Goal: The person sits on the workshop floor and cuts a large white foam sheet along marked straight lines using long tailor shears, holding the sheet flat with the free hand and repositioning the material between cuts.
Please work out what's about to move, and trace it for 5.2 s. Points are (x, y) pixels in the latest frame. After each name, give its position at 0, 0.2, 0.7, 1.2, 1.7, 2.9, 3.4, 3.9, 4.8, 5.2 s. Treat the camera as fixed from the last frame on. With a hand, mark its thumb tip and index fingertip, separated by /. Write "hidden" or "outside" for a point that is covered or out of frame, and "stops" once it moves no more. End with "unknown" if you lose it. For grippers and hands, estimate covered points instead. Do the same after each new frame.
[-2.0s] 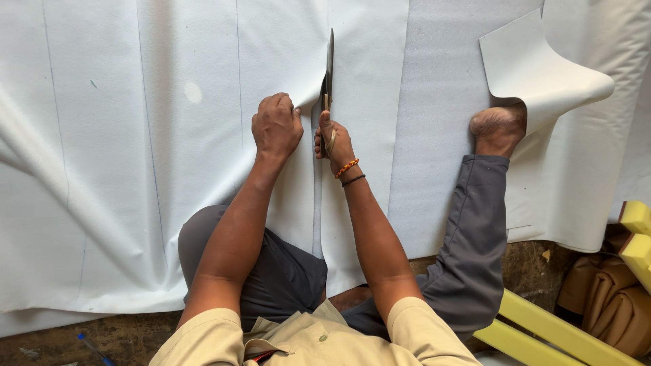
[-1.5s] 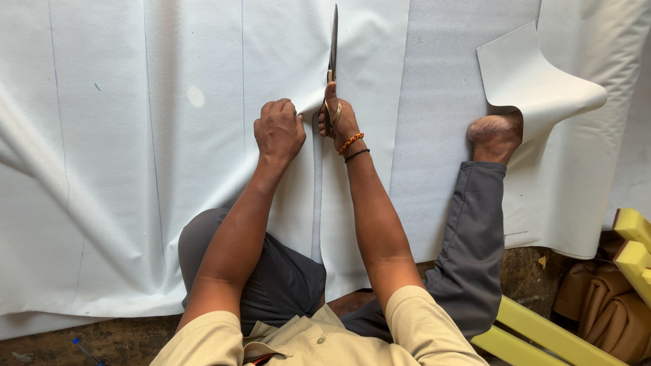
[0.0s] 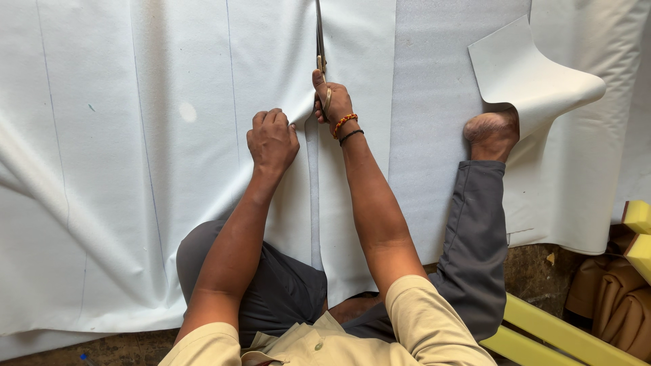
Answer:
long tailor shears with brass handles: (320, 59) (321, 54) (322, 47) (321, 49) (310, 135) (361, 127) (395, 77) (361, 87) (300, 106) (366, 78)
large white sheet with marked lines: (158, 158) (158, 156) (157, 157) (158, 157) (187, 148) (187, 148) (187, 148) (187, 148) (163, 122) (205, 144)
white cut strip: (366, 137) (366, 137) (366, 137) (366, 137) (366, 137) (385, 167) (442, 165) (546, 212) (517, 218) (517, 218)
left hand: (290, 127)/(283, 122) (290, 127)/(283, 123) (290, 127)/(283, 123) (289, 128)/(282, 123) (305, 123)/(315, 123) (373, 140)/(382, 126) (406, 84)/(400, 84) (500, 103)/(497, 94) (317, 106)/(303, 105) (385, 83)/(377, 82)
right hand: (312, 66)/(318, 99) (316, 61)/(319, 94) (313, 53)/(318, 86) (309, 54)/(318, 86) (297, 181)/(313, 182) (420, 231)/(425, 208) (489, 226)/(497, 209) (595, 235)/(610, 234) (300, 216)/(314, 206) (358, 189)/(365, 185)

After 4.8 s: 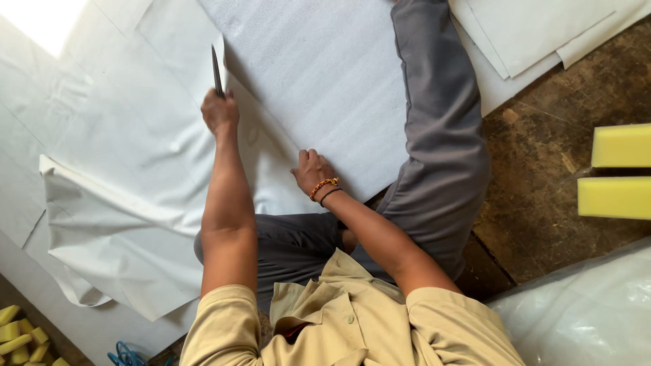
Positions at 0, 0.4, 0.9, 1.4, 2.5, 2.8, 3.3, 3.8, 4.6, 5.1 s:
long tailor shears with brass handles: (220, 94) (215, 38) (278, 161) (312, 179) (369, 243) (367, 247) (353, 224) (352, 221) (353, 217) (358, 220)
large white sheet with marked lines: (148, 163) (164, 161) (179, 172) (194, 187) (240, 189) (238, 188) (233, 193) stops
left hand: (231, 83)/(224, 91) (233, 26)/(230, 31) (286, 146)/(292, 148) (307, 155)/(314, 163) (336, 200)/(337, 200) (332, 201)/(333, 200) (329, 206)/(329, 210) (336, 205)/(335, 207) stops
right hand: (292, 172)/(303, 159) (328, 121)/(336, 113) (362, 118)/(374, 107) (331, 218)/(332, 206) (380, 257)/(384, 272) (377, 254)/(387, 280) (352, 231)/(372, 255) (351, 229)/(369, 251) (352, 227)/(371, 248) (357, 232)/(374, 252)

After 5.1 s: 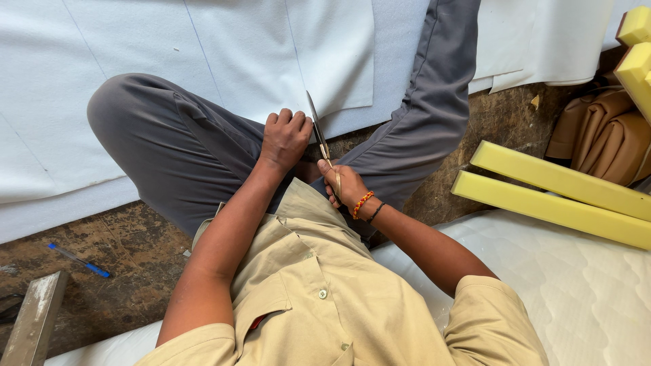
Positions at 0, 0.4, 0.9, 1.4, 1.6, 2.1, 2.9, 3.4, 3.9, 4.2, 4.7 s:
long tailor shears with brass handles: (323, 148) (323, 147) (317, 128) (317, 131) (316, 129) (309, 104) (310, 109) (306, 98) (305, 85) stops
large white sheet with marked lines: (173, 46) (171, 44) (145, 50) (146, 49) (146, 49) (131, 51) (137, 50) (136, 48) (128, 43) stops
left hand: (303, 124)/(302, 125) (302, 123)/(304, 122) (302, 125)/(306, 118) (301, 125)/(305, 119) (302, 124)/(306, 118) (302, 124)/(303, 117) (299, 128)/(303, 118) (293, 125)/(297, 120) stops
right hand: (321, 160)/(328, 184) (320, 161)/(327, 184) (317, 139)/(323, 166) (316, 144)/(322, 166) (316, 143)/(321, 166) (311, 118)/(313, 143) (309, 122)/(314, 145) (306, 113)/(309, 138) (303, 99)/(309, 124) stops

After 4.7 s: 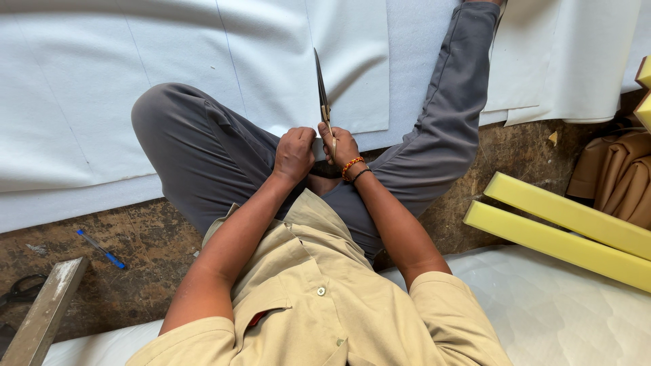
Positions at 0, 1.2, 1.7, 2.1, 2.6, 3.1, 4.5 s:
long tailor shears with brass handles: (324, 110) (324, 87) (321, 70) (322, 73) (319, 52) (317, 49) outside
large white sheet with marked lines: (178, 56) (164, 53) (153, 53) (153, 52) (144, 50) (137, 50) (124, 31)
left hand: (307, 142)/(312, 139) (310, 142)/(314, 140) (311, 144)/(316, 138) (311, 143)/(317, 139) (311, 144)/(317, 139) (311, 146)/(317, 139) (316, 152)/(323, 143)
right hand: (320, 122)/(325, 145) (317, 101)/(324, 124) (317, 83)/(324, 108) (315, 87)/(323, 111) (314, 61)/(319, 90) (310, 60)/(319, 88) (312, 8)/(320, 46)

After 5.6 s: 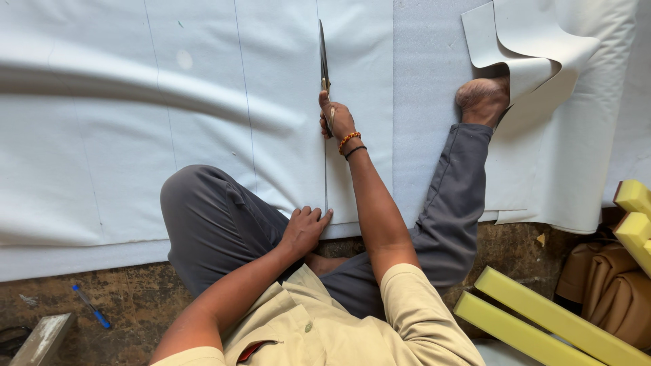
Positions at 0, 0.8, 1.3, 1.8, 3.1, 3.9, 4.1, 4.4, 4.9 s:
long tailor shears with brass handles: (324, 81) (322, 54) (322, 42) (320, 32) (389, 125) (329, 145) (332, 125) (339, 118) (344, 203)
large white sheet with marked lines: (168, 112) (161, 105) (157, 105) (156, 102) (141, 104) (117, 126) (106, 128) (112, 110) (140, 100)
left hand: (313, 229)/(331, 210) (314, 227)/(331, 210) (313, 228)/(331, 211) (312, 228)/(330, 211) (303, 212)/(305, 205) (293, 180)/(288, 171) (244, 162)/(239, 148) (186, 143)/(196, 131) (229, 242)/(230, 244)
right hand: (321, 90)/(323, 117) (318, 62)/(321, 91) (317, 48)/(319, 80) (315, 37)/(319, 69) (370, 149)/(388, 152) (302, 166)/(307, 168) (300, 145)/(306, 144) (304, 147)/(313, 143) (325, 234)/(332, 230)

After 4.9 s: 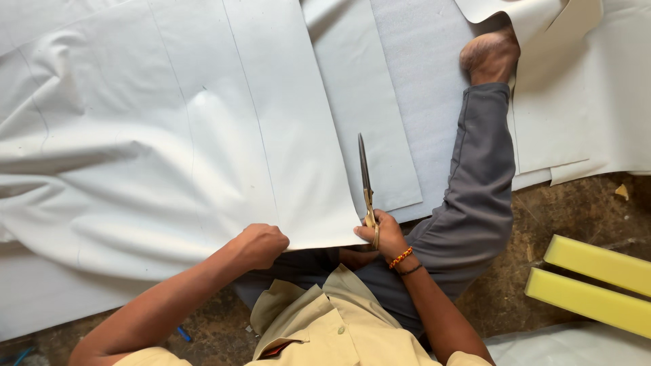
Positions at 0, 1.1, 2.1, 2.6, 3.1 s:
long tailor shears with brass handles: (368, 195) (418, 130) (332, 94) (353, 62) (324, 82)
large white sheet with marked lines: (173, 142) (204, 155) (200, 159) hidden hidden
white cut strip: (366, 97) (366, 97) (361, 91) (354, 101) (355, 89)
left hand: (267, 249)/(268, 252) (317, 142)/(314, 133) (292, 118)/(285, 117) unknown
right hand: (355, 228)/(363, 224) (403, 162)/(420, 158) (338, 110)/(340, 130) (350, 74)/(353, 97) (326, 90)/(335, 113)

